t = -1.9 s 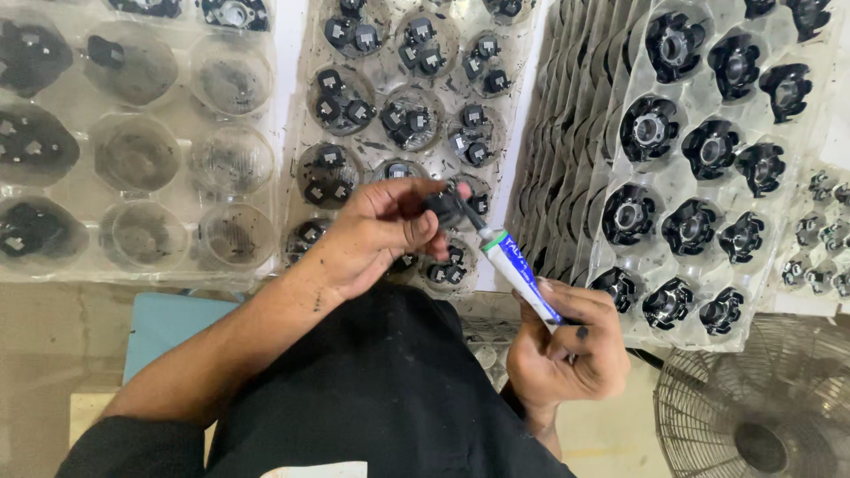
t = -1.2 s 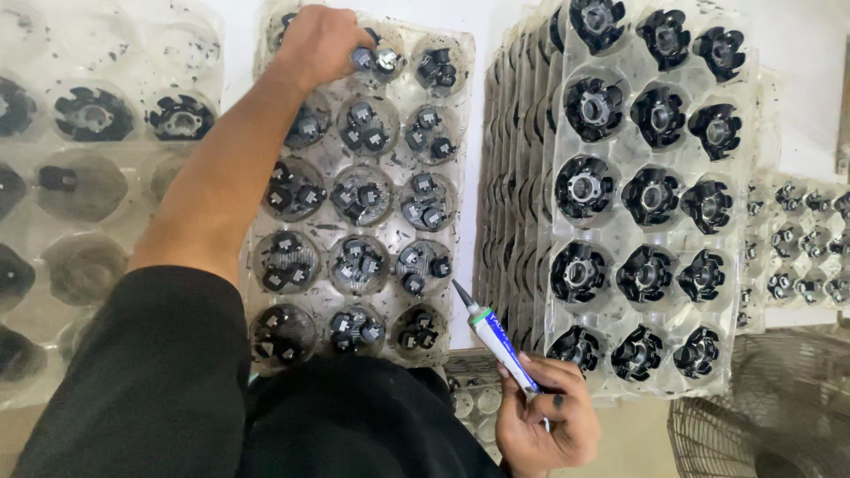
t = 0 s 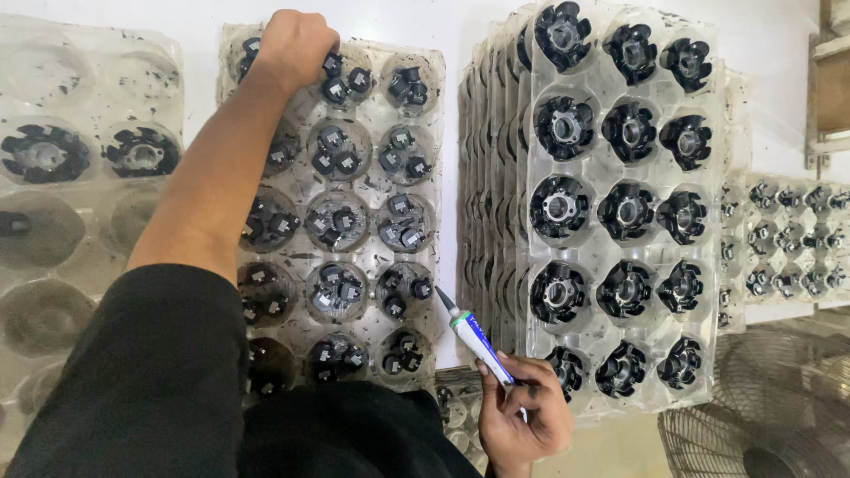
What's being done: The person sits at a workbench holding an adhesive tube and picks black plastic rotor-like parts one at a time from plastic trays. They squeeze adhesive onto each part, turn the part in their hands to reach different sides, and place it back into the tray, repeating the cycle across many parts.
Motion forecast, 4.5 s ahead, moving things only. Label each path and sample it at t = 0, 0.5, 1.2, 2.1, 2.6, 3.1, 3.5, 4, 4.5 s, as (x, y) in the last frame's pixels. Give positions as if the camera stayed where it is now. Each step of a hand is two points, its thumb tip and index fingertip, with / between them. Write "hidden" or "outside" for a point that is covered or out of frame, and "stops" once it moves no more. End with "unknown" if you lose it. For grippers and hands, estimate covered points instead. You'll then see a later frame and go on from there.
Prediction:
blue and white adhesive tube: (477, 341) (499, 373) (461, 451) (441, 430) (471, 378) (476, 339) (487, 330) (497, 360) (498, 376)
small black plastic part: (332, 62) (373, 189) (360, 385) (355, 358) (305, 87) (334, 66) (331, 66) stops
left hand: (323, 73)/(333, 47) (359, 192)/(372, 168) (333, 416)/(336, 389) (334, 383)/(329, 353) (303, 106)/(309, 76) (323, 51)/(334, 48) (366, 91)/(357, 67) (358, 74)/(358, 64) (370, 193)/(368, 154)
right hand: (488, 361)/(511, 405) (507, 387)/(535, 445) (485, 464)/outside (457, 443)/outside (483, 396)/(511, 449) (484, 357)/(511, 399) (496, 351)/(518, 391) (502, 382)/(522, 426) (502, 406)/(533, 425)

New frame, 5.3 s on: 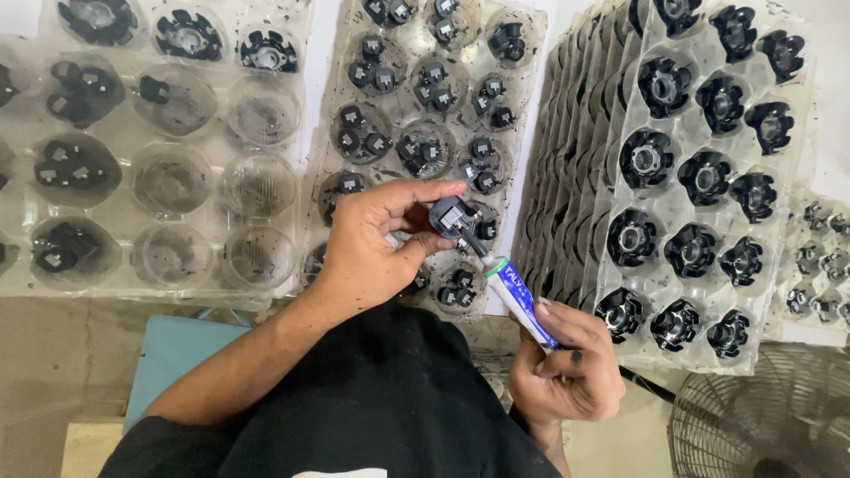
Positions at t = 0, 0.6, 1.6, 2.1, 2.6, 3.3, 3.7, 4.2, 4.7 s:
blue and white adhesive tube: (517, 296) (512, 293) (527, 297) (528, 295) (572, 282) (580, 254) (584, 246) (598, 285) (519, 302)
small black plastic part: (449, 216) (451, 218) (470, 245) (466, 239) (450, 82) (473, 23) stops
small black plastic part: hidden hidden hidden hidden hidden hidden (527, 30) (511, 39) (416, 260)
left hand: (447, 237)/(460, 186) (448, 243)/(462, 190) (464, 257)/(478, 230) (461, 242)/(484, 226) (458, 102)/(450, 70) (475, 32)/(476, 11) (514, 33)/(526, 13) (507, 57)/(509, 33) (416, 290)/(396, 259)
right hand: (534, 306)/(551, 366) (536, 315)/(548, 365) (542, 313)/(557, 368) (546, 317)/(561, 361) (578, 296)/(601, 350) (588, 268)/(609, 309) (592, 260)/(613, 299) (601, 300)/(624, 334) (519, 317)/(561, 350)

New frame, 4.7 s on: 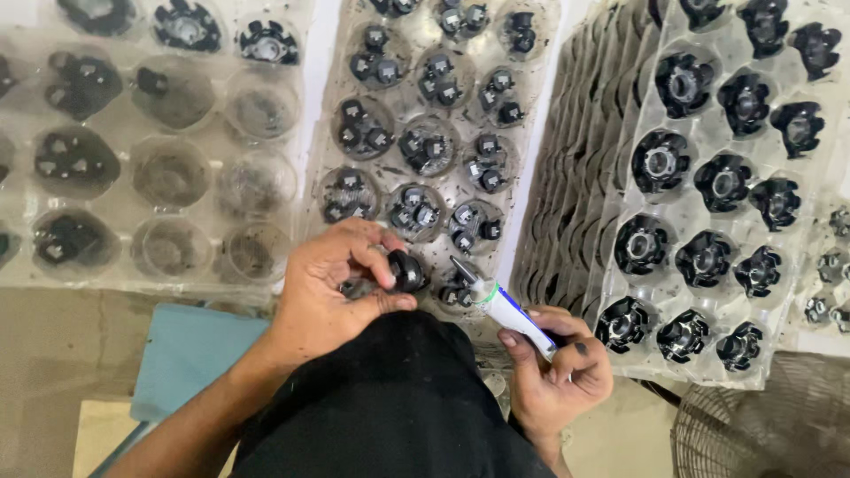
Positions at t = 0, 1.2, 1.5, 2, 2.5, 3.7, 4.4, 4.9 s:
blue and white adhesive tube: (514, 316) (446, 374) (453, 375) (454, 384) (476, 397) (533, 361) (640, 312) (665, 293)
small black plastic part: (405, 271) (354, 322) (363, 318) (371, 325) (394, 358) (411, 230) hidden hidden
left hand: (405, 302)/(384, 271) (365, 342)/(354, 293) (374, 338)/(364, 290) (387, 349)/(378, 300) (392, 384)/(399, 330) (420, 254)/(413, 218) (517, 66)/(511, 44) unknown
right hand: (514, 331)/(556, 368) (461, 389)/(487, 435) (467, 392)/(492, 434) (473, 395)/(497, 441) (478, 423)/(517, 461) (533, 370)/(567, 423) (647, 322)/(685, 361) (665, 299)/(709, 337)

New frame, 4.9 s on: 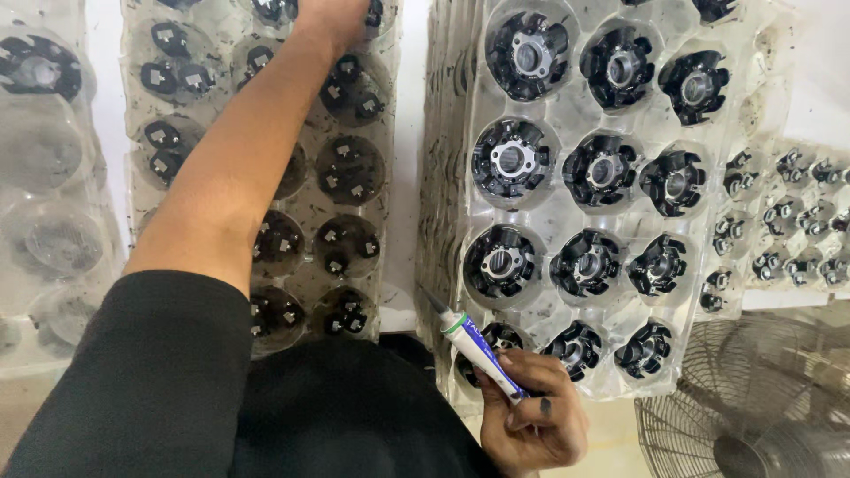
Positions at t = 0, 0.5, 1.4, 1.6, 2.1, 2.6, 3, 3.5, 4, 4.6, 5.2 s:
blue and white adhesive tube: (478, 353) (488, 360) (193, 451) outside outside outside outside outside outside (298, 436) (472, 378)
small black plastic part: hidden (385, 11) (27, 437) outside outside outside outside (10, 454) (8, 446) (179, 149) hidden
right hand: (479, 361)/(520, 412) (489, 373)/(520, 419) (210, 460)/outside outside outside outside outside outside outside (299, 448)/outside (473, 386)/(507, 436)

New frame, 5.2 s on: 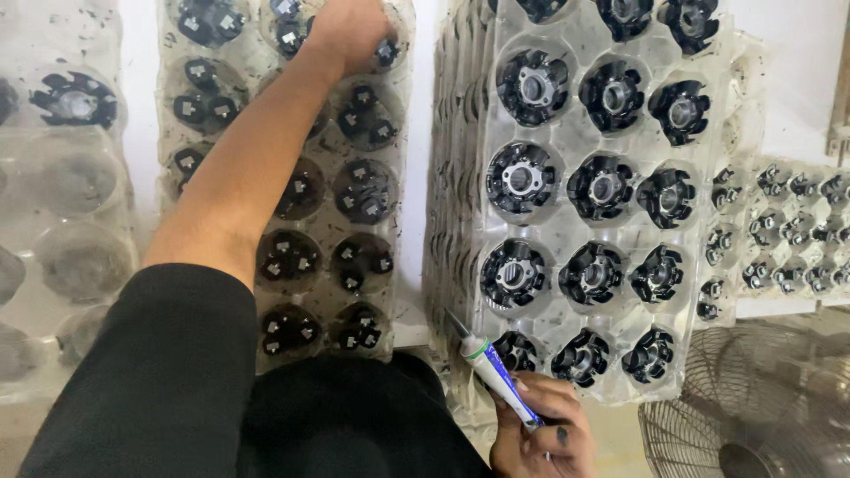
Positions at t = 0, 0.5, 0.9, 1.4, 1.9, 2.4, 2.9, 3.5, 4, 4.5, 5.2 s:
blue and white adhesive tube: (498, 378) (526, 360) (541, 362) (450, 353) (299, 427) (241, 472) (231, 474) (236, 452) (225, 453) (234, 439) (418, 387)
small black plastic part: hidden hidden hidden (292, 203) (184, 385) (108, 423) (117, 411) (134, 403) (154, 397) (135, 402) (332, 74)
right hand: (499, 386)/(535, 431) (526, 370)/(565, 408) (547, 375)/(569, 412) (456, 380)/(501, 401) (311, 435)/outside (260, 473)/outside outside (239, 457)/outside (234, 454)/outside (258, 444)/outside (423, 398)/(455, 454)

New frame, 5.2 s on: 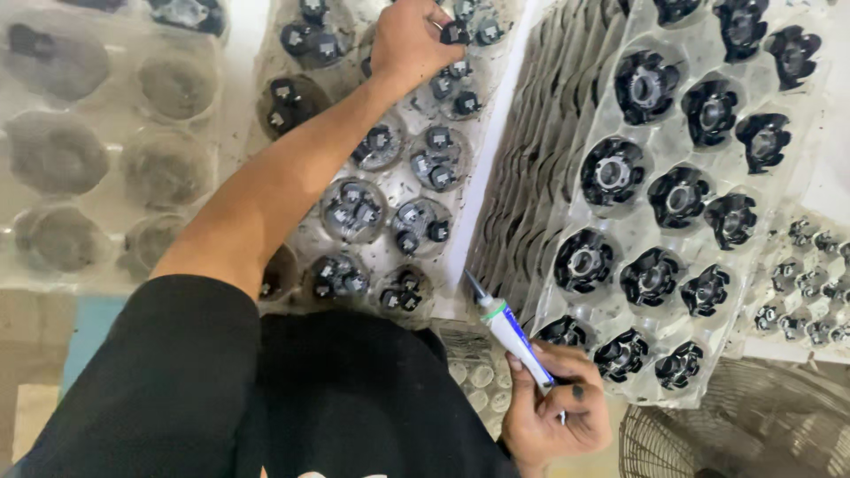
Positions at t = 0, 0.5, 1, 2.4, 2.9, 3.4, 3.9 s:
blue and white adhesive tube: (515, 340) (572, 317) (588, 311) (333, 348) (250, 215) (177, 131) (183, 134)
clear plastic tray partly filled with small black parts: (93, 159) (93, 159) (93, 159) (93, 159) (93, 159) (79, 143) (87, 151)
right hand: (519, 350)/(549, 404) (570, 329)/(611, 368) (599, 328)/(634, 359) (320, 363)/(321, 322) (227, 219)/(230, 208) (170, 140)/(175, 126) (162, 149)/(197, 116)

